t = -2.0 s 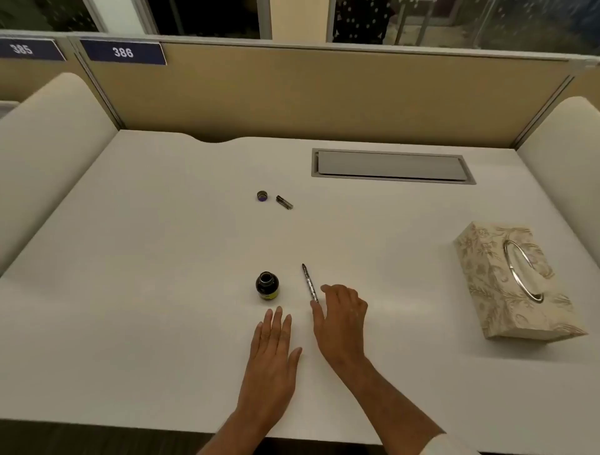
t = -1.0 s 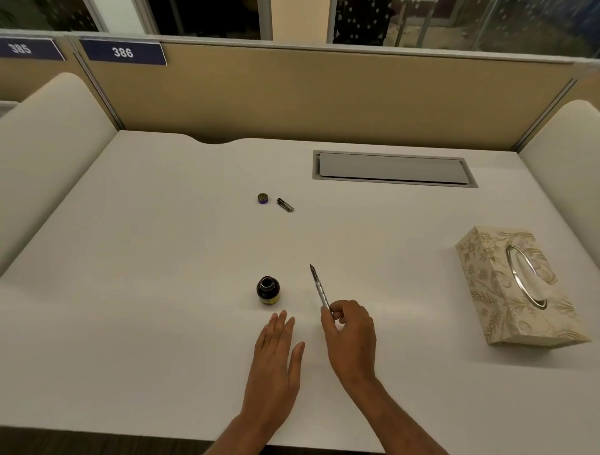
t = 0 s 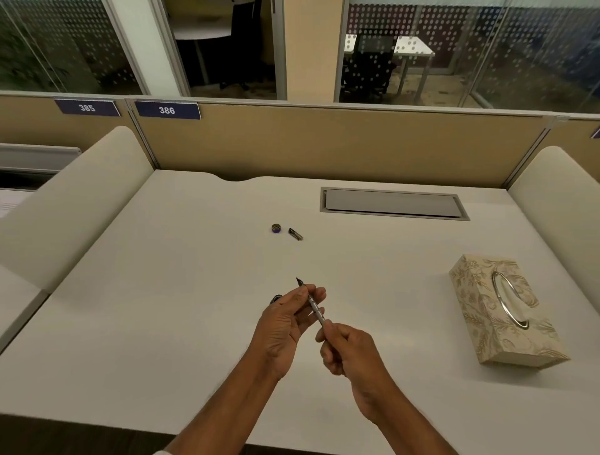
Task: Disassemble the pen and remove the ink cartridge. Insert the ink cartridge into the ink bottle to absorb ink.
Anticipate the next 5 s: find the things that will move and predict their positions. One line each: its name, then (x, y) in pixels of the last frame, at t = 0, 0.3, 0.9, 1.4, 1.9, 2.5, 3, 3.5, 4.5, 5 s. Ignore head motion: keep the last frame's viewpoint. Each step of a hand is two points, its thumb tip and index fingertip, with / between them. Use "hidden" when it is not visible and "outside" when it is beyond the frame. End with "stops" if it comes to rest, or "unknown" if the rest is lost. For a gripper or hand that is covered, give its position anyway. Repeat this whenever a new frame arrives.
pen nib section with red-tipped ink cartridge: (306, 292) (306, 293) (306, 293) (311, 297) (310, 297) (310, 299) (306, 297) (287, 289) (284, 306) (283, 307)
silver pen barrel: (320, 317) (328, 322) (325, 314) (336, 331) (335, 331) (336, 337) (333, 337) (352, 317) (337, 309) (339, 309)
left hand: (305, 295)/(315, 291) (306, 296)/(313, 291) (305, 292)/(313, 289) (308, 296)/(318, 292) (307, 295)/(316, 290) (306, 297)/(314, 294) (301, 292)/(310, 288) (277, 278)/(285, 274) (275, 294)/(282, 289) (274, 295)/(282, 290)
right hand: (328, 321)/(316, 345) (326, 323)/(319, 339) (324, 317)/(325, 318) (326, 317)/(327, 318) (323, 316)/(323, 317) (324, 323)/(322, 324) (323, 326)/(322, 323) (347, 319)/(349, 318) (329, 315)/(336, 313) (327, 312)/(341, 309)

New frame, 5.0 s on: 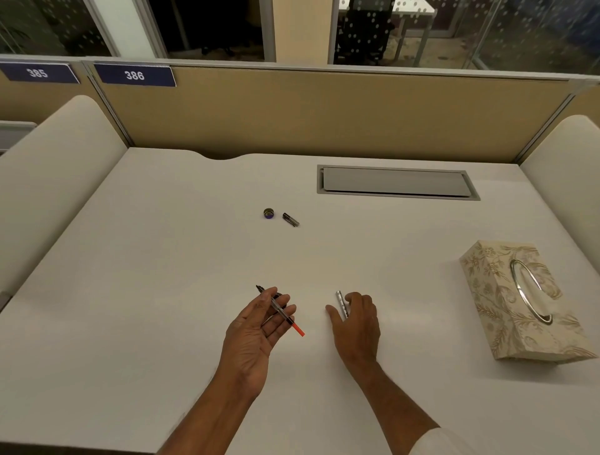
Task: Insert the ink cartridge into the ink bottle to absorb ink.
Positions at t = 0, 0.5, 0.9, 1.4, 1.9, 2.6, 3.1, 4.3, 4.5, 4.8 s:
pen nib section with red-tipped ink cartridge: (280, 311) (280, 320) (291, 322) (290, 310) (284, 300) (282, 296) stops
left hand: (269, 298)/(278, 291) (270, 307)/(279, 300) (278, 308)/(287, 303) (283, 304)/(292, 301) (282, 299)/(294, 296) (282, 296)/(293, 295) (280, 294)/(292, 294) (280, 294)/(289, 290) stops
right hand: (328, 309)/(344, 304) (340, 306)/(345, 306) (310, 338)/(305, 358) (310, 317)/(304, 331) (300, 302)/(295, 308) (294, 296)/(292, 292) (291, 295)/(286, 292) (289, 291)/(284, 292) (291, 293)/(283, 291) (291, 293)/(288, 297)

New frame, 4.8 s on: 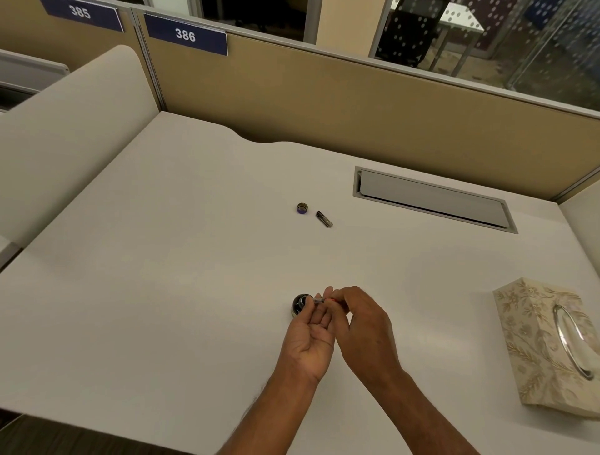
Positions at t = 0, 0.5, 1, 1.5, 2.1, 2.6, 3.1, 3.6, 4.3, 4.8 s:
right hand: (335, 303)/(331, 306) (334, 305)/(334, 312) (333, 306)/(330, 306) (330, 306)/(331, 315) (328, 307)/(326, 304) (329, 307)/(326, 306) (329, 306)/(326, 305) (324, 310)/(324, 303) stops

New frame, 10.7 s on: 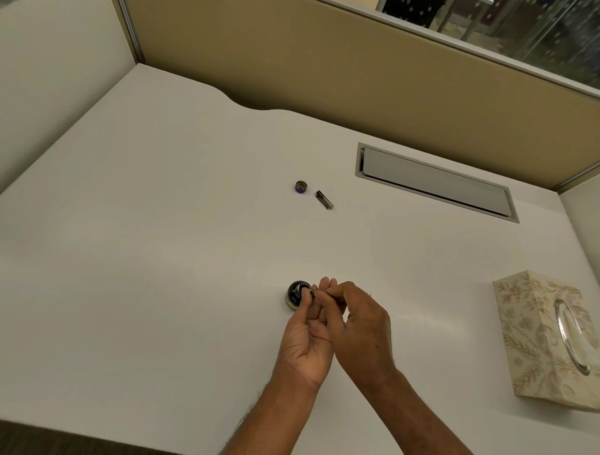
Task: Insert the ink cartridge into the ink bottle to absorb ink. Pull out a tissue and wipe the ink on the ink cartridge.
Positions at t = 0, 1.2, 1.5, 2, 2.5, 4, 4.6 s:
pen nib section with red-tipped ink cartridge: (313, 294) (330, 306) (330, 310) (328, 324) (336, 326) (550, 382) (592, 364)
left hand: (314, 290)/(334, 284) (328, 301)/(338, 301) (324, 307)/(335, 307) (326, 317)/(334, 314) (338, 320)/(345, 317) (556, 371)/(553, 372) outside
right hand: (326, 294)/(328, 300) (347, 321)/(345, 318) (344, 329)/(345, 332) (337, 341)/(339, 346) (342, 350)/(346, 354) outside (579, 344)/(585, 345)

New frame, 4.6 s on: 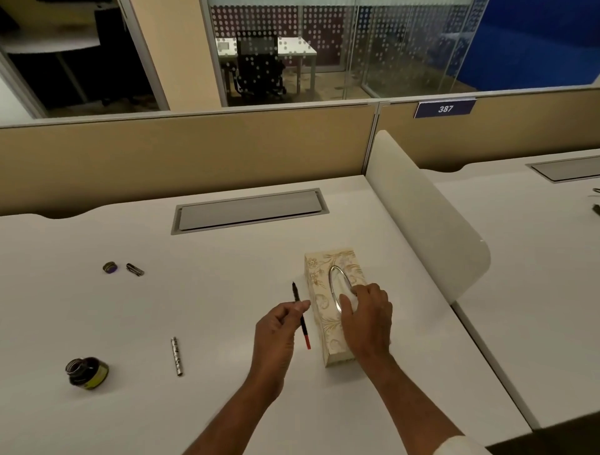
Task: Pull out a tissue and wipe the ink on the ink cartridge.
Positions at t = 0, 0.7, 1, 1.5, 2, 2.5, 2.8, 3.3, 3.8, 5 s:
pen nib section with red-tipped ink cartridge: (302, 316) (322, 309) (321, 308) (321, 308) (309, 295) (245, 333) (212, 380) (144, 446) outside outside
white tissue: (343, 289) (343, 288) (342, 287) (348, 287) (331, 277) (268, 324) (243, 371) (212, 395) (197, 421) hidden
left hand: (305, 304)/(313, 304) (319, 297)/(332, 302) (316, 296)/(330, 300) (317, 294)/(331, 298) (306, 283)/(321, 286) (243, 319)/(260, 318) (213, 358)/(235, 360) (145, 413)/(181, 421) (125, 437)/(162, 448) outside
right hand: (344, 298)/(351, 296) (346, 294)/(346, 296) (345, 292)/(346, 293) (358, 281)/(360, 285) (347, 289)/(350, 283) (278, 317)/(276, 310) (231, 339)/(221, 347) (191, 363)/(180, 360) (201, 343)/(142, 379) unknown

